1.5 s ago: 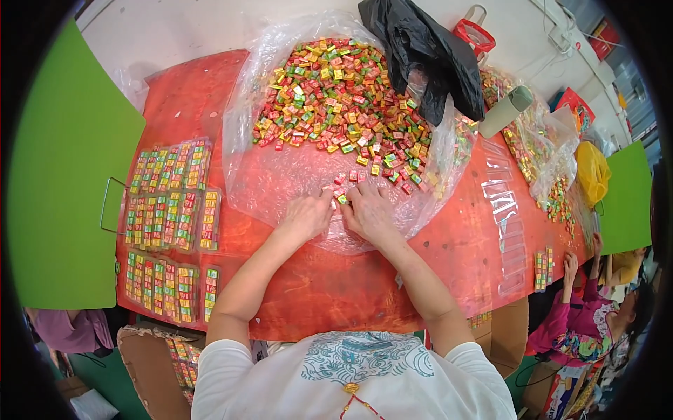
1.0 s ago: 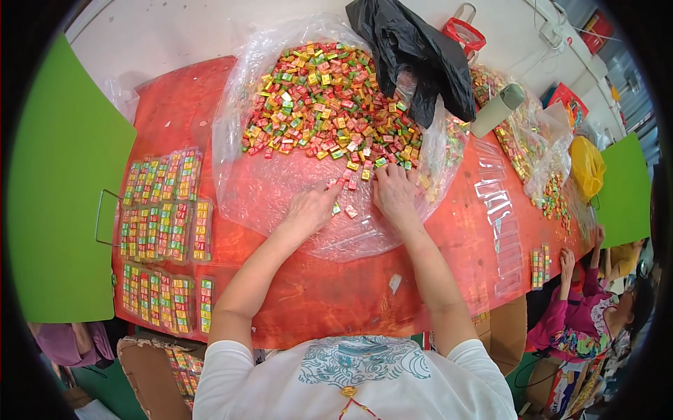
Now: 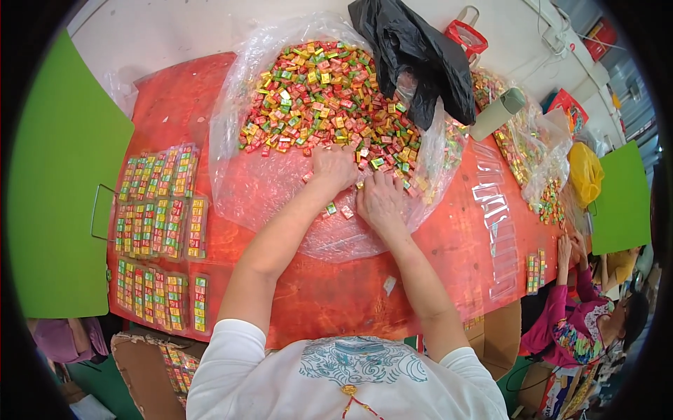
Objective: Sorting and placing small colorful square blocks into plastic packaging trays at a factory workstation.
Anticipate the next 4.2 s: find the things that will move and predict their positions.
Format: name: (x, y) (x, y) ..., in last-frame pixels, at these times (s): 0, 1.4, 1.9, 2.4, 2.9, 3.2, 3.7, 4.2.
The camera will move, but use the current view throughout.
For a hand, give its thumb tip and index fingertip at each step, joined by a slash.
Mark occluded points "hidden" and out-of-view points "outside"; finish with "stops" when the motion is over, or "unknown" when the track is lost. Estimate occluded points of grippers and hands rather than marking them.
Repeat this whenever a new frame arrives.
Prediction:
row of colorful square blocks: hidden (346, 208) (348, 203) (337, 203) (335, 204) (331, 205) (334, 203) (338, 203)
left hand: (354, 164)/(341, 155) (336, 218)/(329, 193) (339, 214)/(335, 196) (317, 226)/(313, 197) (312, 220)/(305, 212) (313, 224)/(307, 215) (315, 217)/(308, 204) (322, 219)/(316, 198)
right hand: (363, 189)/(370, 184) (367, 201)/(364, 189) (359, 208)/(357, 195) (357, 223)/(361, 210) (345, 227)/(349, 216) (326, 225)/(327, 218) (357, 229)/(359, 221) (379, 214)/(379, 206)

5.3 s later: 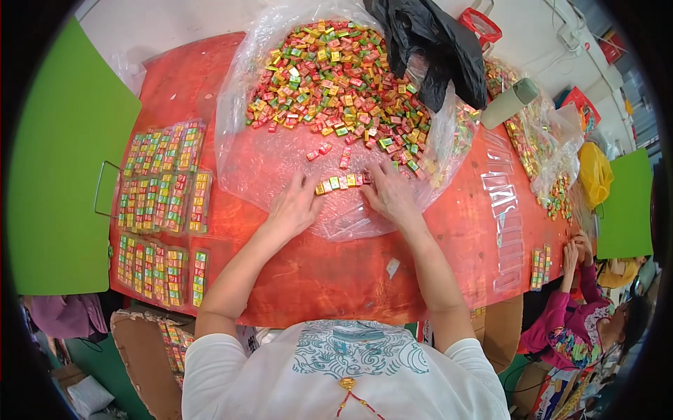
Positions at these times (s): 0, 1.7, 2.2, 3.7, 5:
clear plastic tray: (343, 218) (352, 213) (351, 214) (196, 267) (200, 278)
row of colorful square blocks: (343, 183) (353, 214) (353, 215) hidden (200, 278)
left hand: (321, 199)/(319, 177) (361, 244)/(361, 204) (346, 222)/(342, 188) (218, 268)/(204, 244) (382, 255)/(394, 226)
right hand: (366, 184)/(372, 173) (379, 213)/(375, 203) (376, 208)/(374, 192) (371, 266)/(369, 251) (418, 140)/(434, 131)

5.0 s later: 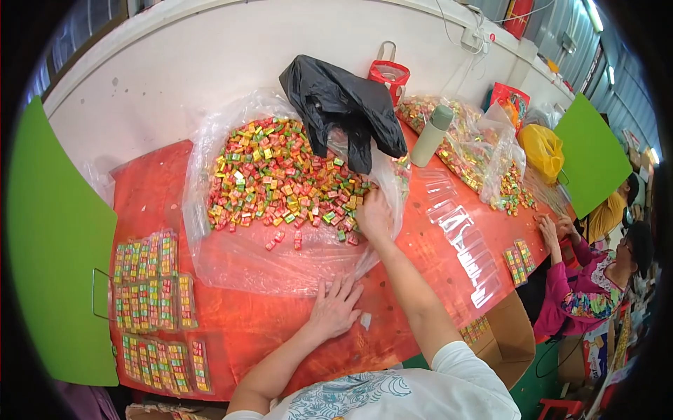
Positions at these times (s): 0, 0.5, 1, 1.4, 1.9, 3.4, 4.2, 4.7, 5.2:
clear plastic tray: hidden hidden hidden hidden hidden hidden (366, 299) (347, 309) (325, 313)
left hand: (358, 313)/(360, 286) (363, 319)/(364, 291) (354, 316)/(355, 290) (300, 271)/(302, 246) (282, 259)/(279, 243) (325, 311)/(328, 286) (333, 311)/(334, 288) (369, 359)/(363, 321) (342, 379)/(351, 351)
right hand: (362, 204)/(373, 190) (344, 185)/(359, 178) (301, 244)/(296, 215) (309, 274)/(304, 254) (294, 258)/(293, 239) (457, 266)/(463, 249) (351, 331)/(357, 305) (365, 306)/(364, 285) (340, 321)/(338, 304)

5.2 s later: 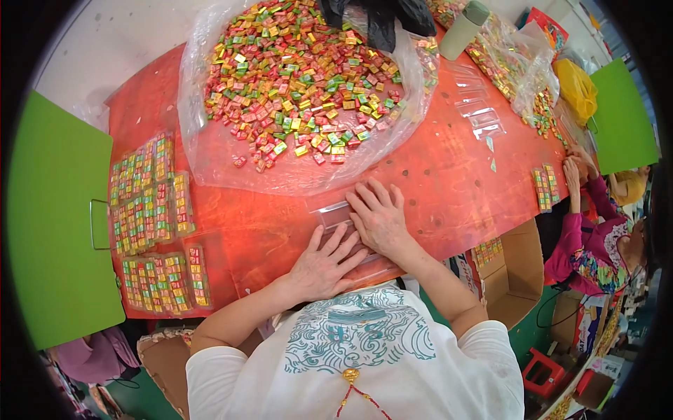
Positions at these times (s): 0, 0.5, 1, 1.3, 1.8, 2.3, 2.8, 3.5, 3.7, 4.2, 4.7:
clear plastic tray: (336, 202) (269, 214) (264, 203) stops
clear plastic tray: hidden hidden (320, 248) (295, 239) stops
clear plastic tray: (366, 270) (327, 277) (323, 272) (308, 260) stops
left hand: (352, 284)/(364, 252) (311, 290)/(317, 257) (313, 289)/(321, 258) (308, 275)/(312, 245) (272, 187)/(271, 160) (263, 183)/(255, 169) (260, 155)/(255, 148) (263, 184)/(252, 176) stops
right hand: (353, 215)/(351, 194) (300, 221)/(292, 204) (359, 199)/(350, 182) (349, 187)/(340, 173) (301, 168)/(287, 153) (283, 176)/(281, 162) (272, 161)/(275, 148) (282, 155)/(283, 142) (289, 154)/(289, 146) (286, 157)/(290, 144) (303, 178)/(303, 168)

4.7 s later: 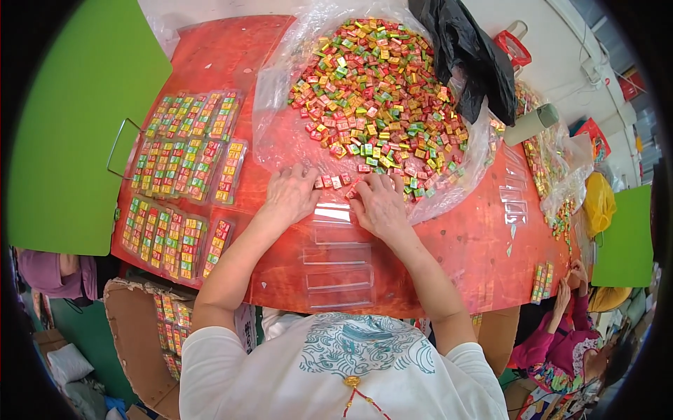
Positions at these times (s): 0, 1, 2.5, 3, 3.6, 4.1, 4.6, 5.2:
left hand: (317, 193)/(312, 175) (344, 185)/(344, 168) (313, 193)/(310, 163) (330, 194)/(325, 172) (326, 167)/(331, 151) (312, 171)/(315, 150) (319, 192)/(316, 168) (326, 192)/(321, 171)
right hand: (355, 200)/(360, 191) (362, 191)/(365, 183) (360, 180)/(348, 163) (350, 184)/(349, 169) (346, 164)/(347, 155) (340, 159)/(345, 153) (332, 164)/(337, 157) (345, 157)/(349, 156)

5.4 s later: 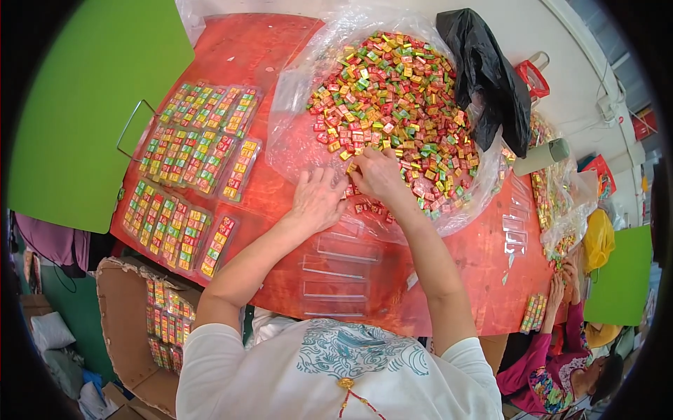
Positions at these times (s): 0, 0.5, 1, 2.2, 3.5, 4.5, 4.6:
clear plastic tray: (347, 226) (347, 226) (347, 226) (347, 226) (335, 231) (289, 234) (264, 235)
row of colorful square blocks: (350, 190) (346, 189) (342, 188) (341, 245) (339, 230) (295, 229) (268, 230)
left hand: (344, 202)/(344, 181) (336, 199)/(333, 184) (320, 200)/(323, 171) (324, 248)/(328, 232) (324, 250)/(323, 212) (283, 241)/(286, 215) (262, 245)/(261, 219)
right hand: (355, 171)/(359, 168) (355, 174)/(358, 169) (363, 196)/(362, 179) (349, 250)/(347, 233) (355, 232)/(354, 225) (371, 225)/(370, 213) (371, 226)/(369, 213)

